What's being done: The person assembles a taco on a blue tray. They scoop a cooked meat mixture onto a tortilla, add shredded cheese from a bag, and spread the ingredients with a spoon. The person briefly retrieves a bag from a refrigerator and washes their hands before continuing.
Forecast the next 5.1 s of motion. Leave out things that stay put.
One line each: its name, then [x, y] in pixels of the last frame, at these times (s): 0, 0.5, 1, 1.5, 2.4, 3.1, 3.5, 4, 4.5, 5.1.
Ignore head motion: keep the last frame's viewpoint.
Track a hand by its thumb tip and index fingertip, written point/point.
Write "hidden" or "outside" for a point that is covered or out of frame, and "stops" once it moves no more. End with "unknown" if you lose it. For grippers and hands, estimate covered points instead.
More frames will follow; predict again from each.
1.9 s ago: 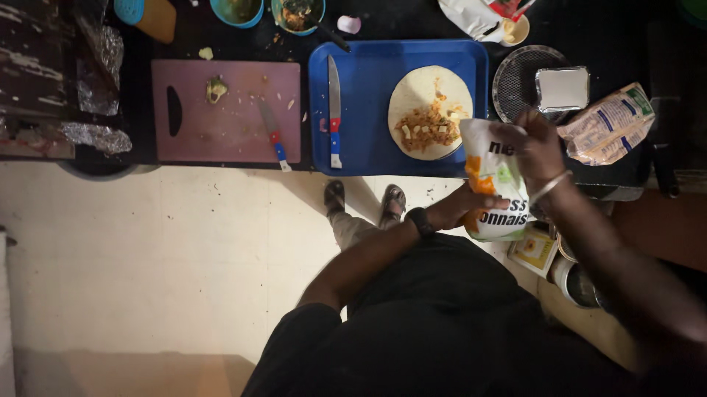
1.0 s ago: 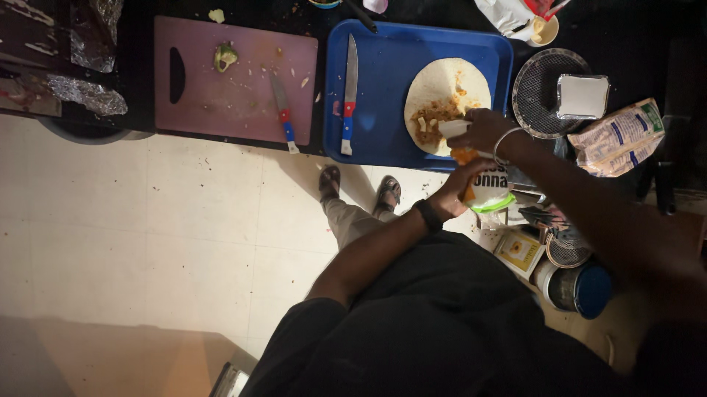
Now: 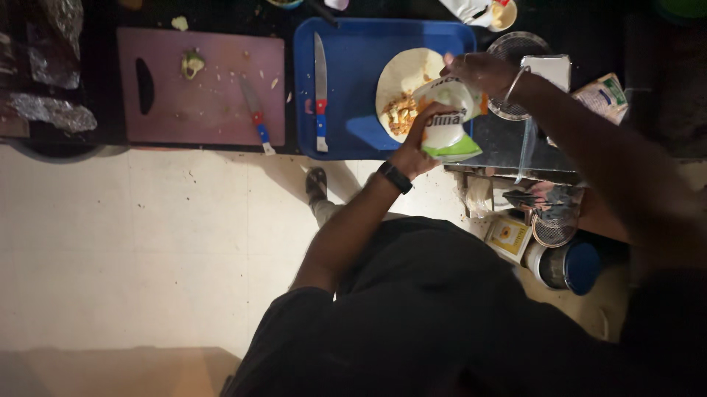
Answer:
white and green mayonnaise pouch: [450, 119] [451, 135] [469, 123] [457, 100] [483, 123] [463, 175] [470, 157] [453, 146] [453, 155] [473, 150]
left hand: [458, 153]/[450, 107] [450, 153]/[460, 152] [475, 147]/[479, 134] [449, 83]/[483, 99] [501, 168]/[478, 92] [470, 157]/[482, 160] [474, 195]/[483, 169] [458, 176]/[468, 154] [468, 185]/[472, 157] [483, 173]/[492, 163]
right hand: [439, 59]/[446, 83] [479, 80]/[455, 93] [493, 83]/[483, 75] [483, 95]/[509, 31] [475, 166]/[489, 134] [470, 130]/[472, 126] [456, 116]/[476, 111] [423, 138]/[445, 109] [427, 143]/[446, 116] [458, 127]/[473, 118]

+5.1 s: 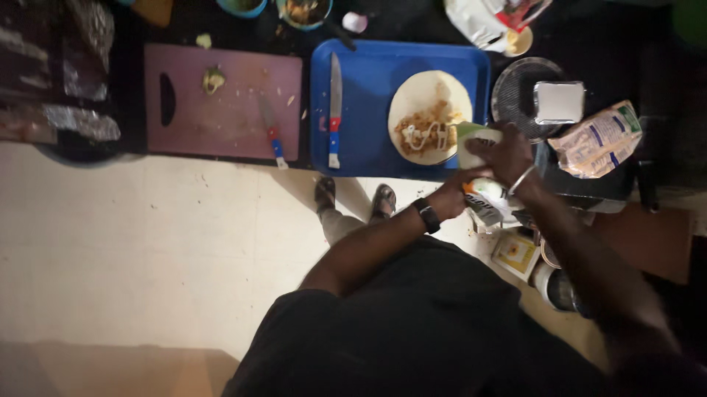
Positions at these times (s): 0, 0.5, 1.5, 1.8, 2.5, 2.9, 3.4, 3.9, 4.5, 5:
white and green mayonnaise pouch: [483, 171] [510, 152] [662, 47] [622, 44] stops
black-handled metal spoon: [333, 29] [333, 29] [333, 29] [333, 29] [369, 7] [421, 153] [446, 141] [478, 110] [461, 129] [447, 111]
left hand: [492, 195]/[502, 185] [509, 192]/[506, 157] [471, 158]/[477, 131] [341, 155]/[329, 134] [334, 164]/[332, 140] [372, 144]/[388, 118] [376, 142]/[398, 119] [377, 141]/[398, 119] [378, 140]/[398, 118] [371, 139]/[394, 117]
right hand: [469, 149]/[484, 139] [512, 176]/[523, 151] [658, 68]/[693, 44] [488, 100]/[498, 84] [384, 41]/[385, 25] [429, 186]/[425, 161] [455, 166]/[450, 142] [481, 144]/[476, 116] [462, 160]/[463, 137] [460, 126]/[453, 119]

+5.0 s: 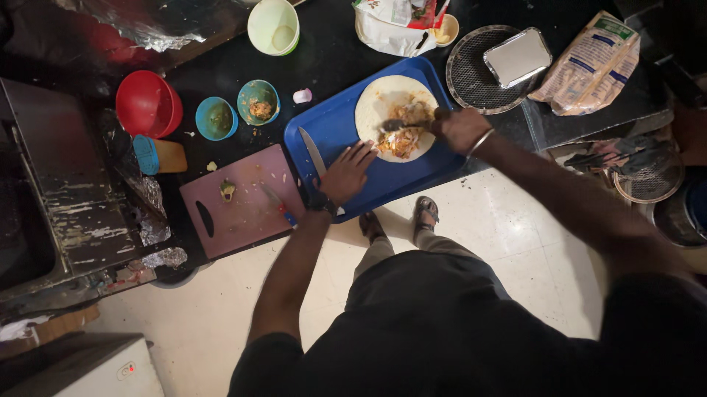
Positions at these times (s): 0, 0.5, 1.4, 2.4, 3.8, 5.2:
black-handled metal spoon: [414, 126] [444, 124] [419, 148] [426, 114] [418, 141] [431, 114]
tortilla with filling: [397, 118] [397, 118] [397, 118] [397, 118] [397, 118] [402, 132]
left hand: [364, 177]/[375, 151] [361, 170]/[374, 150] [355, 167]/[372, 150] [352, 161]/[367, 149] [350, 157]/[363, 142] [387, 104]/[384, 103]
right hand: [436, 129]/[429, 125] [468, 150]/[456, 133] [436, 167]/[421, 148] [455, 138]/[439, 120] [451, 137]/[430, 135] [462, 114]/[449, 112]

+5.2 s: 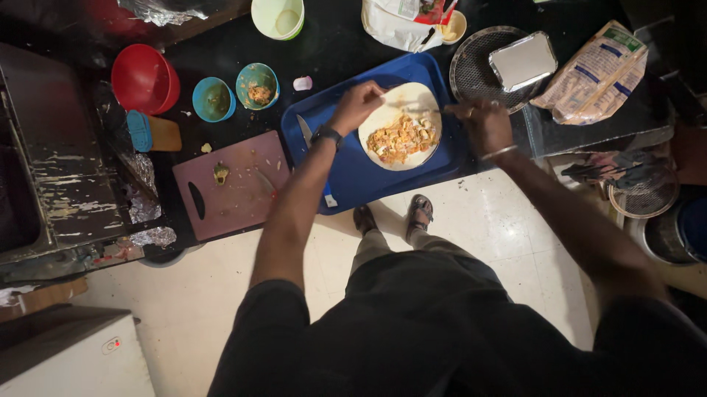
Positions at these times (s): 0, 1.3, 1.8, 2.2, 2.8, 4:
black-handled metal spoon: [431, 110] [424, 161] [438, 167] [419, 174] [406, 167] [258, 84]
left hand: [388, 97]/[384, 95] [380, 118]/[376, 115] [381, 117]/[378, 113] [386, 119]/[384, 110] [392, 119]/[394, 112] [286, 240]/[283, 229]
right hand: [462, 113]/[449, 110] [444, 182]/[435, 164] [446, 195]/[445, 177] [429, 204]/[427, 185] [424, 197]/[411, 171] [267, 101]/[268, 78]

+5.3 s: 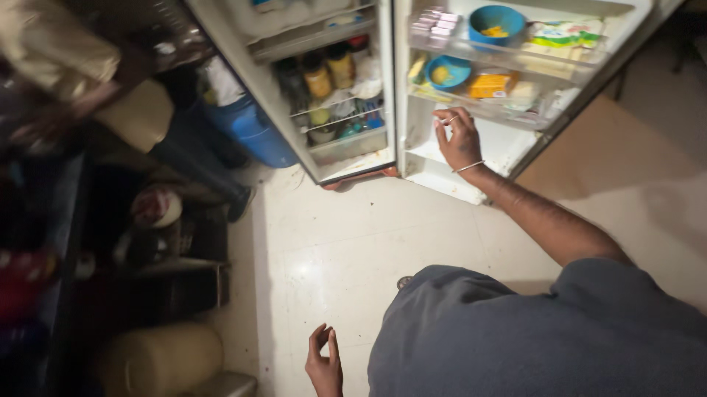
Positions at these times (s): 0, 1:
left hand: [330, 335]/[322, 330] [328, 303]/[320, 294]
right hand: [435, 128]/[435, 119] [546, 69]/[541, 50]

